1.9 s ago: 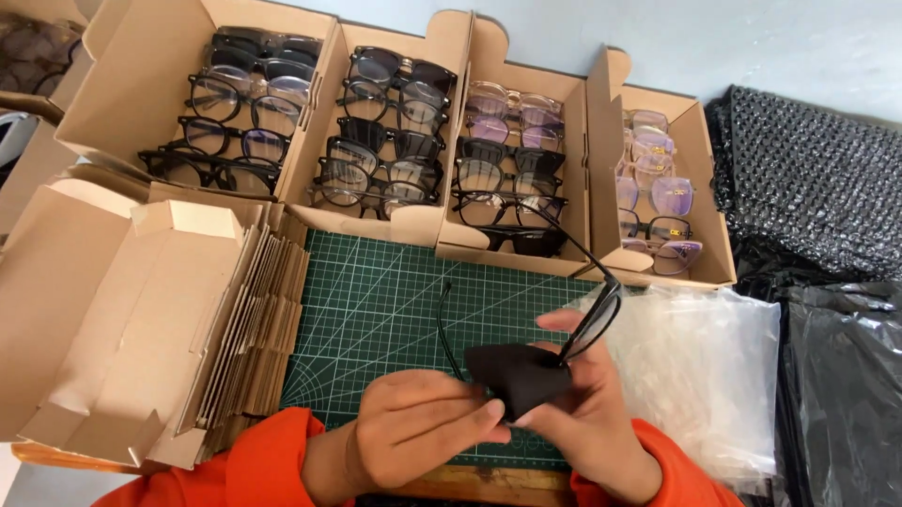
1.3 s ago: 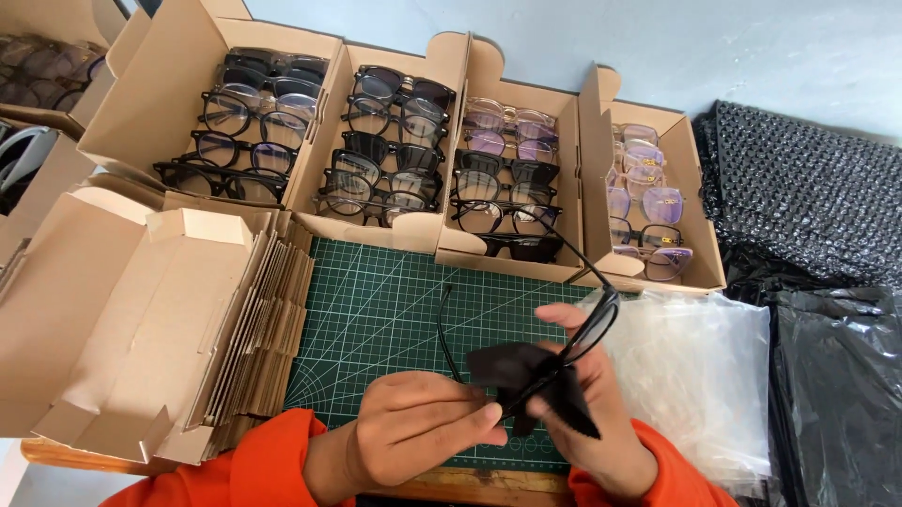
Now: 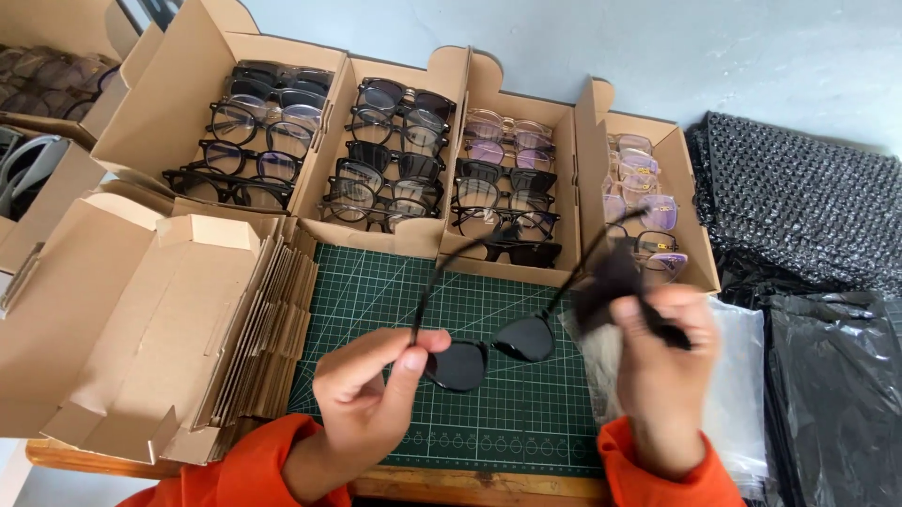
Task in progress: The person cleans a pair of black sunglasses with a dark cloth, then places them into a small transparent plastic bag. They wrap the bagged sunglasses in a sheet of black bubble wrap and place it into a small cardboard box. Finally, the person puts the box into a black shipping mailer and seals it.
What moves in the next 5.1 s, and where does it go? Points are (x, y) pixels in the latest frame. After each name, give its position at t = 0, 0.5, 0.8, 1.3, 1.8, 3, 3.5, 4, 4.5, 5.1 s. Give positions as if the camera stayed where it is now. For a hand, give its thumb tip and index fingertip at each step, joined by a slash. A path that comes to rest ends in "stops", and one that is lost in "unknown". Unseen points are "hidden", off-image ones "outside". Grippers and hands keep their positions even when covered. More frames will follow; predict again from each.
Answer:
black sunglasses: (490, 351) (499, 364) (501, 394) (494, 377) (483, 353) (504, 350) (509, 349) (477, 308) (474, 313) (488, 291)
dark cleaning cloth: (613, 293) (562, 301) (579, 305) (526, 344) (721, 292) (598, 418) (566, 432) (577, 375) (495, 393) (495, 393)
left hand: (417, 353)/(434, 335) (435, 373)/(447, 355) (448, 397)/(462, 393) (438, 389)/(444, 366) (435, 379)/(439, 361) (502, 421)/(498, 398) (497, 417)/(497, 401) (425, 337)/(430, 325) (403, 298)/(420, 284) (413, 286)/(427, 278)
right hand: (621, 308)/(651, 309) (556, 322)/(597, 305) (610, 312)/(601, 322) (538, 330)/(521, 348) (760, 333)/(712, 329) (599, 416)/(567, 396) (562, 422)/(522, 409) (567, 383)/(582, 355) (555, 345)/(584, 294) (554, 301)/(564, 296)

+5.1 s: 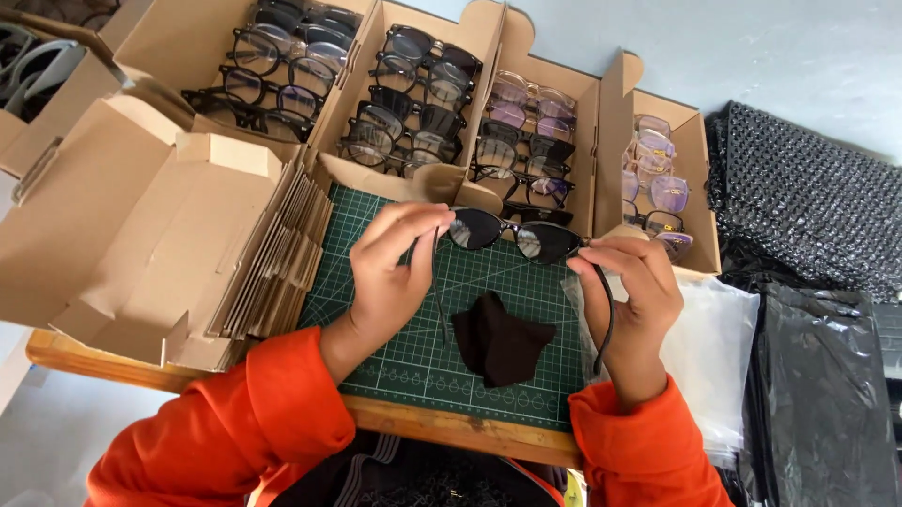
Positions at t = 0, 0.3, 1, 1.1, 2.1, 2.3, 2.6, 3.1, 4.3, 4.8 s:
black sunglasses: (510, 235) (504, 234) (510, 285) (509, 295) (501, 288) (507, 282) (506, 254) (514, 251) (526, 288) (536, 290)
left hand: (437, 222)/(453, 215) (435, 221)/(451, 213) (445, 233)/(428, 185) (442, 242)/(438, 201) (435, 236)/(445, 222) (440, 244)/(449, 234) (441, 237)/(436, 230) (438, 248)/(444, 241) (493, 302)/(498, 298) (499, 297)/(513, 283)
right hand: (572, 252)/(583, 248) (564, 252)/(575, 248) (595, 254)/(611, 226) (602, 257)/(606, 229) (582, 259)/(592, 229) (588, 250)/(599, 233) (593, 253)/(605, 244) (629, 285)/(620, 246) (525, 302)/(532, 278) (529, 310)/(537, 286)

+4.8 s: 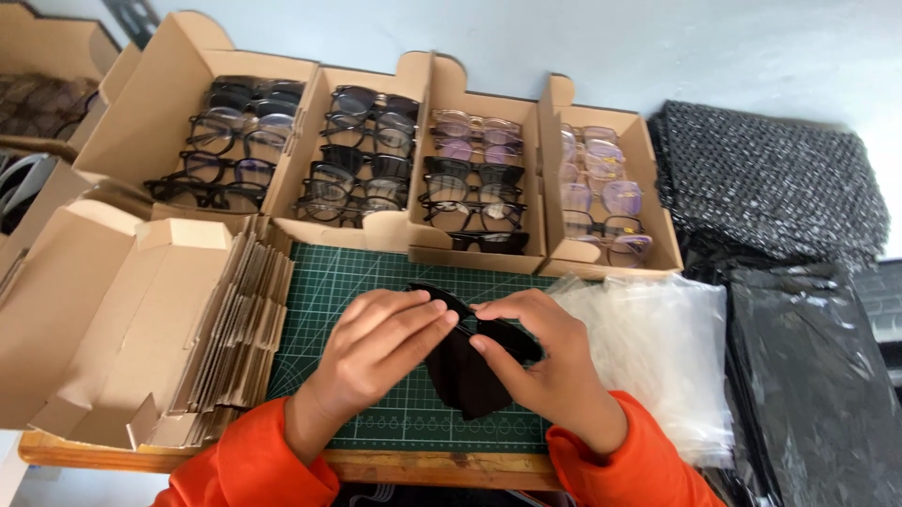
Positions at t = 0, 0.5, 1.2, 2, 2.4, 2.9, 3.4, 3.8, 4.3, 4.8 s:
black sunglasses: (476, 320) (609, 355) (799, 425) (581, 278) (542, 285) (499, 300) (535, 312) (528, 303) (493, 342) (480, 362)
small transparent plastic bag: hidden hidden (653, 371) (472, 339) (441, 322) (454, 312) (450, 356) (461, 360) (473, 362) (468, 374)
left hand: (445, 331)/(452, 317) (527, 288)/(545, 279) (695, 363)/(721, 374) (481, 287)/(497, 288) (463, 304)/(460, 293) (465, 310)/(471, 291) (481, 334)/(494, 320) (483, 334)/(497, 305) (492, 336)/(511, 311) (505, 353)/(517, 339)
right hand: (473, 340)/(477, 315) (619, 375)/(631, 361) (831, 468)/(837, 468) (619, 301)/(597, 288) (590, 302)/(566, 297) (553, 311)/(529, 313) (558, 291)/(604, 265) (602, 281)/(618, 263) (522, 314)/(528, 281) (513, 325)/(512, 311)

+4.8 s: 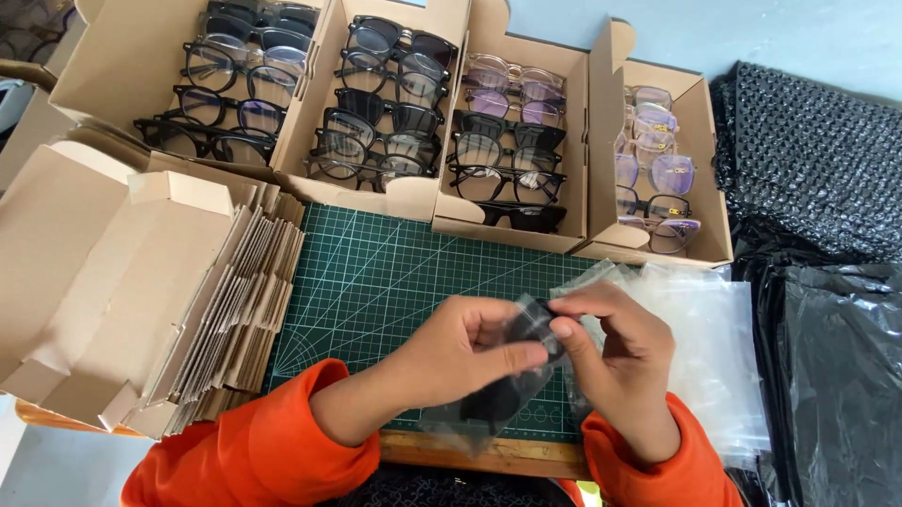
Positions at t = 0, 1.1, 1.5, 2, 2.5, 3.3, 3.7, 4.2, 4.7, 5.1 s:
black sunglasses: (513, 363) (563, 366) (645, 383) (668, 390) (652, 401) (439, 410) (432, 410) (436, 423) hidden hidden
small transparent plastic bag: (499, 375) (576, 365) (652, 381) (677, 390) (653, 398) (436, 410) (430, 409) (435, 421) (447, 433) hidden
black bubble wrap sheet: (817, 155) (817, 155) (817, 155) (834, 169) (715, 201) (500, 258) (504, 259) (493, 271) (481, 306) (464, 315)
left hand: (542, 356)/(554, 340) (590, 309)/(595, 282) (783, 177)/(773, 173) (792, 163)/(806, 153) unknown
right hand: (554, 326)/(552, 309) (582, 356)/(596, 297) (667, 387)/(704, 338) (685, 397)/(726, 356) (671, 405)/(706, 369) (450, 424)/(435, 385) (458, 414)/(461, 396) (466, 482)/(459, 424) (501, 464)/(499, 425) (488, 402)/(501, 384)

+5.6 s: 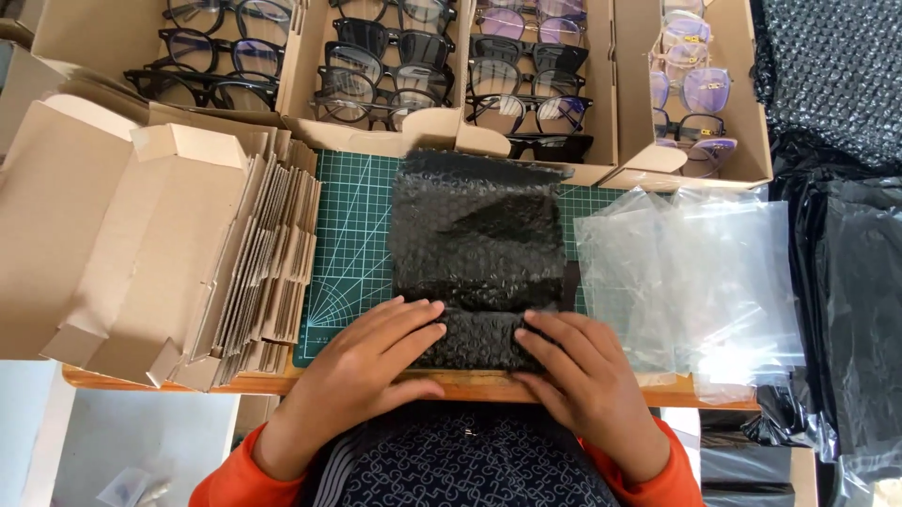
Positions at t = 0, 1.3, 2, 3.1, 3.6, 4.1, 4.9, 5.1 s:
black bubble wrap sheet: (479, 261) (445, 278) (444, 290) (401, 304) (415, 300) (504, 257) (559, 251) (559, 251)
small cardboard box: (134, 246) (134, 246) (134, 246) (134, 246) (124, 251) (44, 217) (418, 290) (419, 288)
left hand: (446, 392)/(446, 329) (430, 380)/(426, 327) (428, 334)/(402, 296) (192, 312)/(154, 268) (224, 317)/(185, 267) (156, 343)/(93, 339) (373, 435)/(378, 337) (293, 371)/(324, 307)
right hand: (516, 372)/(518, 334) (498, 364)/(491, 344) (462, 379)/(462, 338) (485, 299)/(482, 285) (462, 330)/(479, 276) (536, 285)/(564, 260) (554, 350)/(546, 309) (540, 346)/(536, 326)

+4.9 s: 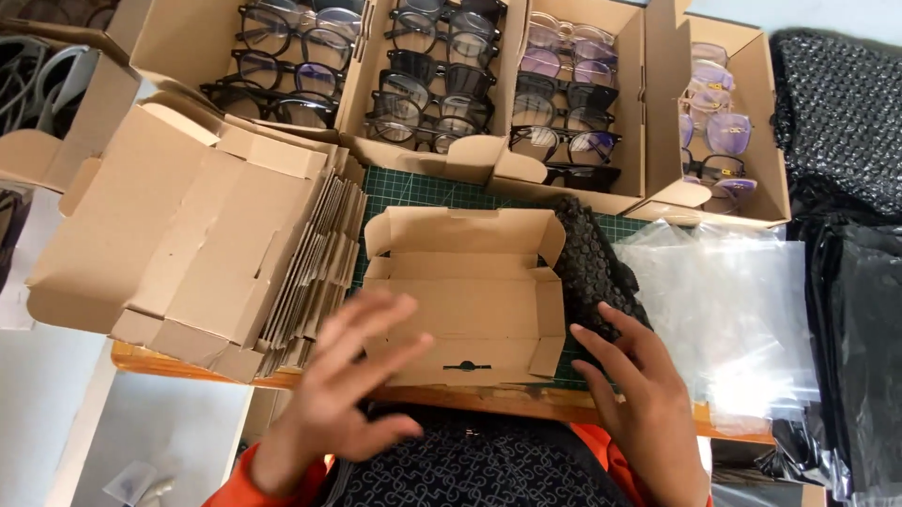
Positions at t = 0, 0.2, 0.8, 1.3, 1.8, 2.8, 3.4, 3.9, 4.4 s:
black bubble wrap sheet: (598, 270) (598, 270) (598, 270) (598, 270) (598, 270) (456, 315) (481, 315) stops
small cardboard box: (465, 299) (463, 297) (474, 320) (476, 305) (481, 303) (477, 292) (478, 287) (478, 301) (486, 313)
left hand: (416, 430)/(426, 339) (337, 367)/(374, 309) (405, 365)/(410, 307) (431, 383)/(410, 301) (428, 355)/(433, 351) (428, 350)/(433, 347) (430, 316)/(432, 303) (417, 295)/(374, 234) (411, 297)/(420, 271)
right hand: (581, 368)/(576, 327) (568, 363)/(565, 344) (541, 365)/(545, 353) (535, 361)/(559, 346) (559, 353)/(592, 326) (515, 347)/(505, 335) (565, 314)/(579, 297) (559, 314)/(594, 267) (557, 309)/(591, 288)

